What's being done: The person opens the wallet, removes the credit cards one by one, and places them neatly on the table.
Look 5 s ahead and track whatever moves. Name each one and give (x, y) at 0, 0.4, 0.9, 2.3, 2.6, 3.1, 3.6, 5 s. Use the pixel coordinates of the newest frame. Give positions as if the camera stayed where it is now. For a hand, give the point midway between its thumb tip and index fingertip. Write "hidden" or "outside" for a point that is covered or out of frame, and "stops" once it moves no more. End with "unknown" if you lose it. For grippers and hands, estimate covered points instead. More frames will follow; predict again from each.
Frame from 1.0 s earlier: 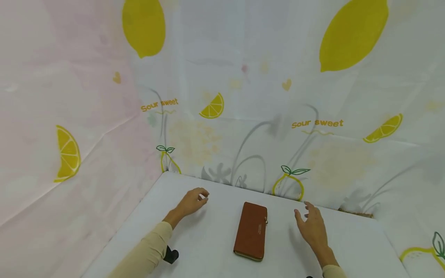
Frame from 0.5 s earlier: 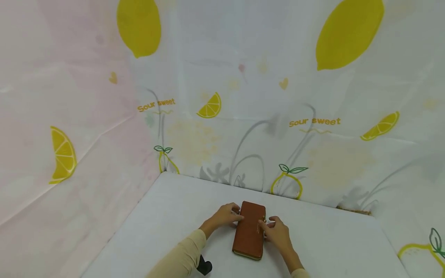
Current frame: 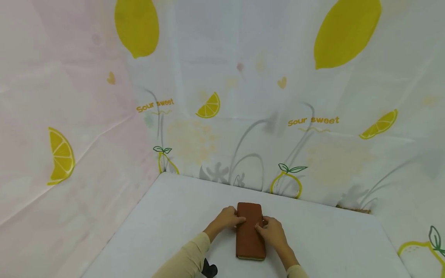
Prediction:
left hand: (238, 219) (239, 220) (221, 227) (231, 225) stops
right hand: (256, 222) (249, 214) (245, 218) (243, 227) (249, 225) (265, 228) (274, 230) (284, 248)

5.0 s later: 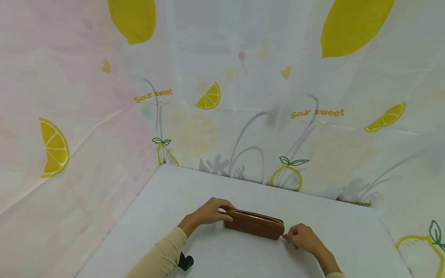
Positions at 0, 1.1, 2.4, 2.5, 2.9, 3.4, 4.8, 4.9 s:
left hand: (231, 217) (231, 216) (230, 224) (229, 227) (228, 233) (231, 220) stops
right hand: (283, 242) (282, 229) (274, 219) (274, 218) (273, 216) (273, 215) (247, 234) (247, 234)

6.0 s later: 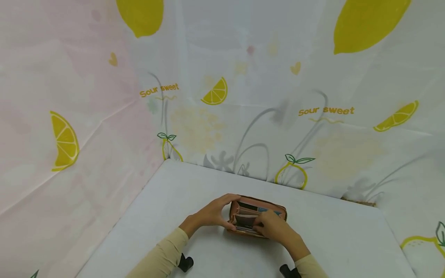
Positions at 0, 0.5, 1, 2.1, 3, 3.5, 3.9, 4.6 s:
plain black card: (248, 222) (247, 221) (248, 221) (249, 221) (258, 217) (286, 211) (302, 214) (301, 219)
right hand: (249, 231) (252, 231) (247, 229) (251, 226) (261, 212) (288, 207) (305, 209) (302, 215)

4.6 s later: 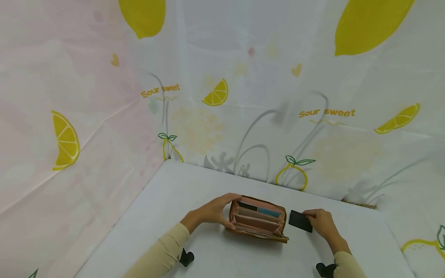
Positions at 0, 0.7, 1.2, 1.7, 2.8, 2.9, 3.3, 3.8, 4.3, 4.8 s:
left hand: (234, 213) (235, 214) (235, 214) (235, 213) (251, 214) (258, 215) (275, 226) (274, 225) (273, 223) (271, 215)
right hand: (302, 217) (299, 217) (294, 211) (281, 220) (275, 227) stops

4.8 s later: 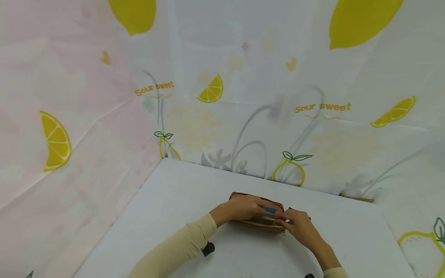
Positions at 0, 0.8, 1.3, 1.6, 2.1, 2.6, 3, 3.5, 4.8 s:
left hand: (268, 211) (238, 210) (232, 207) (233, 209) stops
right hand: (272, 222) (272, 221) (271, 222) (271, 222) (272, 223) (268, 219) (252, 219) stops

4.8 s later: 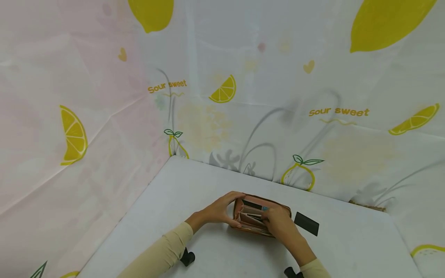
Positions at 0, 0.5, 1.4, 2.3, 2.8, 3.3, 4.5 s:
black card with pale lettering: (258, 218) (263, 214) (292, 209) hidden hidden (332, 236) (327, 232)
right hand: (259, 223) (265, 214) (293, 207) unknown

